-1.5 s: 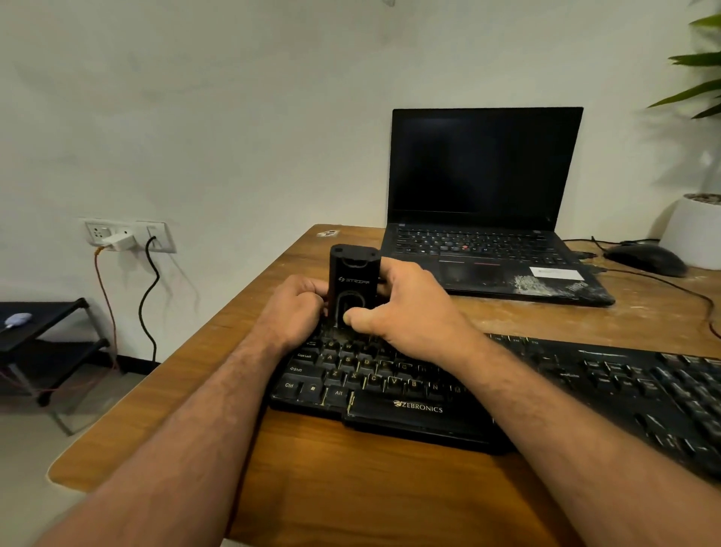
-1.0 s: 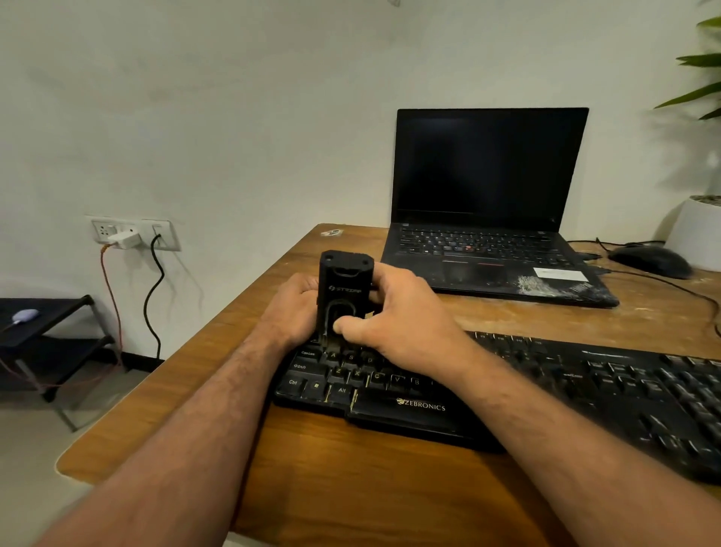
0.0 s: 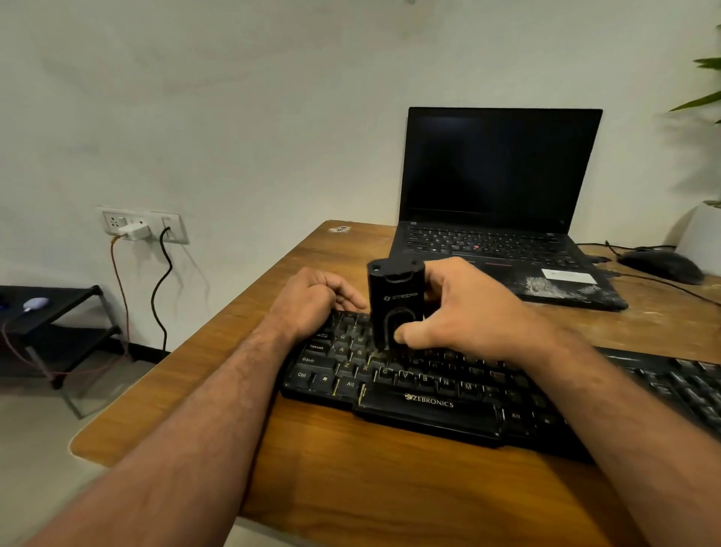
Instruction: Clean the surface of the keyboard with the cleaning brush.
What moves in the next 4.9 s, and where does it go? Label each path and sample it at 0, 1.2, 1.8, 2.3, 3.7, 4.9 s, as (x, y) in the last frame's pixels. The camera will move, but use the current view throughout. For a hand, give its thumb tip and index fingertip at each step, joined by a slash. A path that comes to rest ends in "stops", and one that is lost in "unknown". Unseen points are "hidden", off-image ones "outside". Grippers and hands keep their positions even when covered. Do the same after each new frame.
black cleaning brush: (397, 306) (381, 321) (387, 324) (403, 311) (426, 277) (471, 283)
left hand: (326, 303)/(361, 313) (330, 297)/(364, 291) (351, 320)/(379, 317) (372, 280)/(377, 299) (391, 310)/(394, 311) (396, 318)/(393, 314)
right hand: (398, 334)/(379, 300) (377, 360)/(359, 305) (387, 353)/(365, 305) (398, 343)/(390, 299) (417, 301)/(417, 268) (462, 311)/(457, 273)

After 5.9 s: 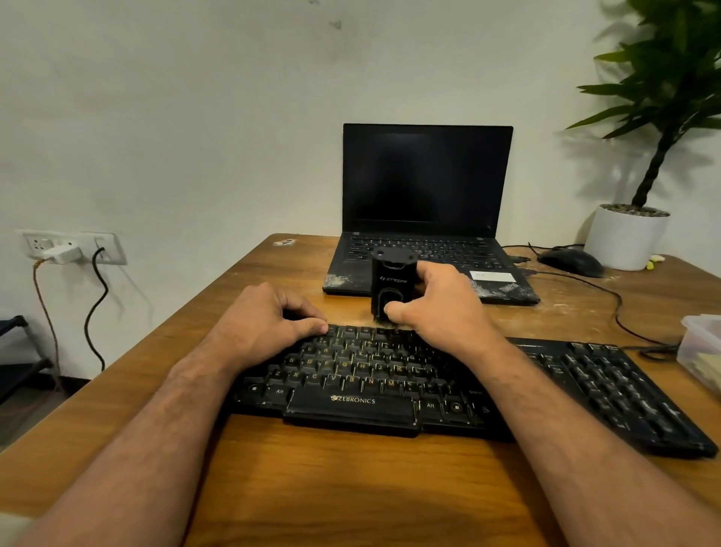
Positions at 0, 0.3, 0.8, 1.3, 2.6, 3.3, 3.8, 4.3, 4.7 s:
black cleaning brush: (393, 288) (391, 289) (390, 292) (396, 300) (338, 301) (326, 303) (308, 336) (305, 339) (288, 360)
left hand: (329, 326)/(326, 321) (328, 326)/(326, 323) (327, 317)/(323, 323) (323, 311)/(317, 323) (323, 325)/(323, 325) (314, 323)/(325, 326) (306, 316)/(301, 325) (293, 317)/(281, 322) (295, 320)/(293, 327)
right hand: (383, 307)/(384, 276) (383, 310)/(380, 274) (382, 314)/(377, 276) (389, 325)/(379, 285) (334, 319)/(330, 283) (319, 326)/(317, 288) (307, 364)/(292, 317) (305, 367)/(288, 323) (293, 391)/(272, 341)

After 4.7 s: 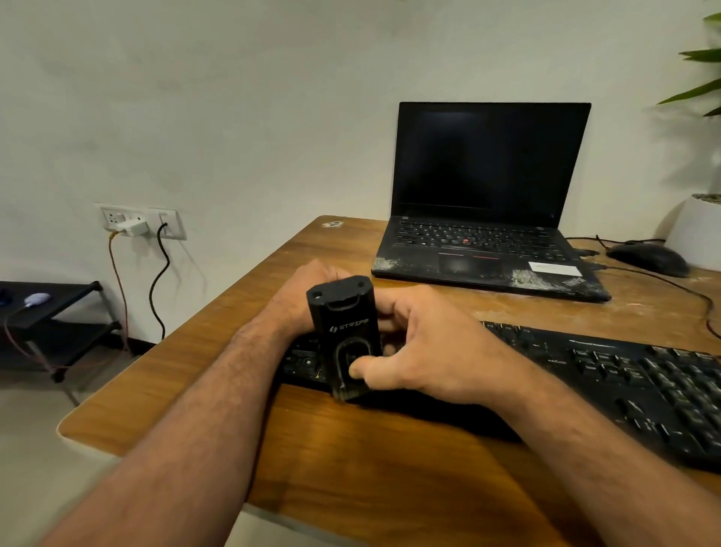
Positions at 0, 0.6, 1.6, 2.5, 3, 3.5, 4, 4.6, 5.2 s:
black cleaning brush: (346, 336) (390, 302) (375, 308) (405, 302) (421, 295) (417, 303) (431, 289) (414, 299) (418, 314)
left hand: (347, 299)/(344, 307) (371, 305)/(372, 307) (367, 300)/(371, 307) (377, 309)/(378, 308) (380, 307)/(381, 310) (381, 307)/(384, 312) (384, 306)/(389, 297) (382, 305)/(388, 311) (382, 307)/(394, 306)
right hand: (350, 367)/(331, 317) (381, 336)/(376, 293) (370, 336)/(362, 293) (397, 330)/(389, 289) (408, 326)/(401, 284) (406, 334)/(404, 292) (418, 313)/(415, 275) (406, 327)/(399, 286) (419, 353)/(403, 314)

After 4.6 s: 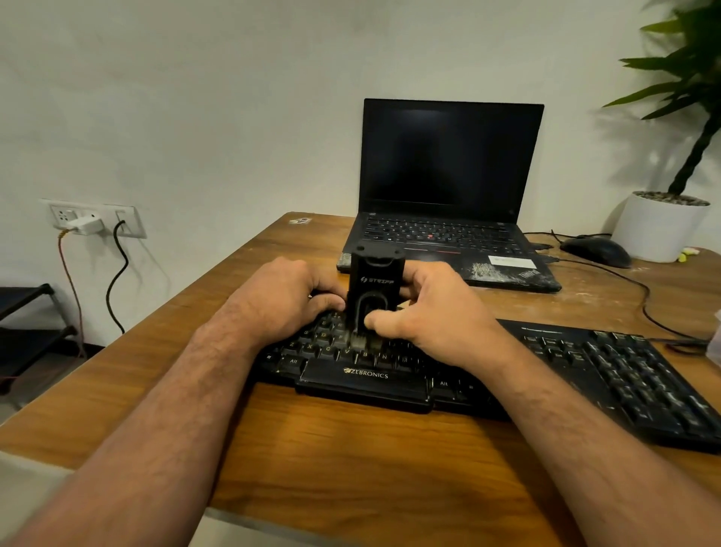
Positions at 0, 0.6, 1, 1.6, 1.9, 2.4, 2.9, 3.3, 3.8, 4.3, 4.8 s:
black cleaning brush: (373, 292) (375, 306) (391, 292) (429, 269) (400, 268) (485, 276) (397, 265) (464, 271) (413, 273) (425, 263) (467, 273)
left hand: (344, 300)/(350, 305) (344, 302)/(356, 301) (345, 301)/(353, 297) (350, 300)/(359, 293) stops
right hand: (365, 320)/(358, 281) (377, 345)/(360, 307) (385, 326)/(375, 293) (418, 290)/(421, 263) (392, 291)/(392, 247) (478, 302)/(473, 263) (390, 287)/(389, 246) (459, 298)/(455, 261) (406, 297)/(404, 256) (413, 288)/(416, 250) (455, 294)/(459, 254)

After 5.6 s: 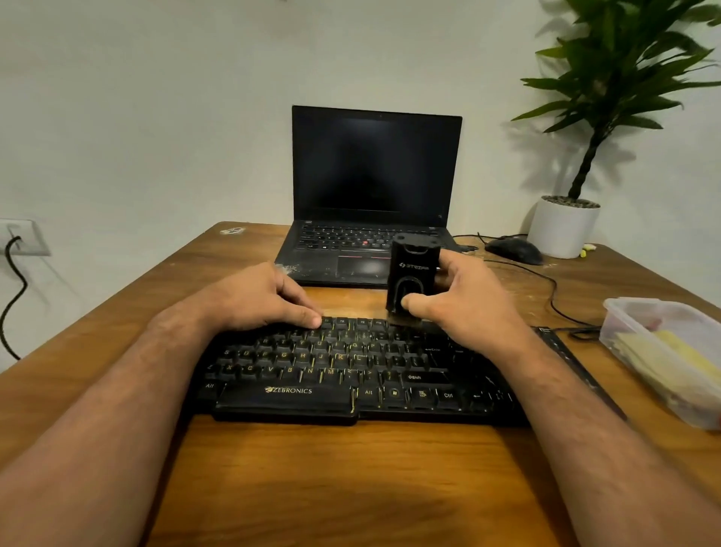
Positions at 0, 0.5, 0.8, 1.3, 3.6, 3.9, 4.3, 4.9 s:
black cleaning brush: (411, 280) (376, 290) (352, 301) (275, 311) (280, 304) (327, 292) (331, 290) (328, 298)
left hand: (324, 322)/(326, 318) (329, 321)/(325, 318) (312, 318)/(304, 319) (271, 293)/(263, 309) (278, 303)/(258, 312) (299, 319)/(299, 315) (307, 322)/(308, 316) (306, 309)/(300, 311)
right hand: (398, 302)/(400, 259) (365, 317)/(362, 268) (343, 334)/(345, 288) (277, 336)/(265, 298) (271, 334)/(260, 293) (313, 323)/(312, 292) (322, 315)/(318, 279) (318, 324)/(314, 285)

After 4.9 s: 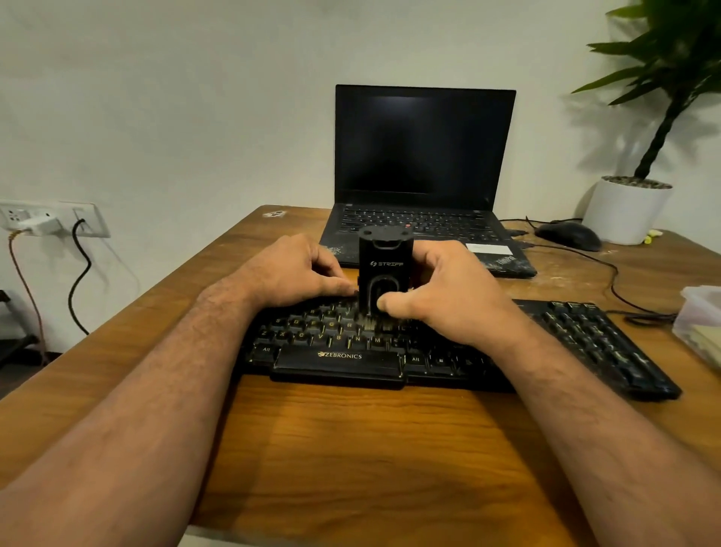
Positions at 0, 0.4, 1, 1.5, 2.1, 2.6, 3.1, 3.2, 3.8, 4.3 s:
black cleaning brush: (384, 276) (389, 278) (401, 267) (392, 284) (407, 293) (425, 282) (415, 291) (418, 283) (430, 284) (459, 267)
left hand: (356, 289)/(350, 290) (356, 289)/(351, 292) (360, 294)/(352, 291) (359, 292)/(363, 290) (359, 292)/(370, 289) (359, 292)/(374, 287) stops
right hand: (372, 302)/(370, 262) (375, 310)/(378, 266) (386, 292)/(386, 247) (388, 316)/(375, 267) (402, 328)/(396, 282) (411, 310)/(412, 271) (405, 321)/(406, 282) (406, 312)/(409, 275) (420, 309)/(421, 274) (446, 290)/(446, 253)

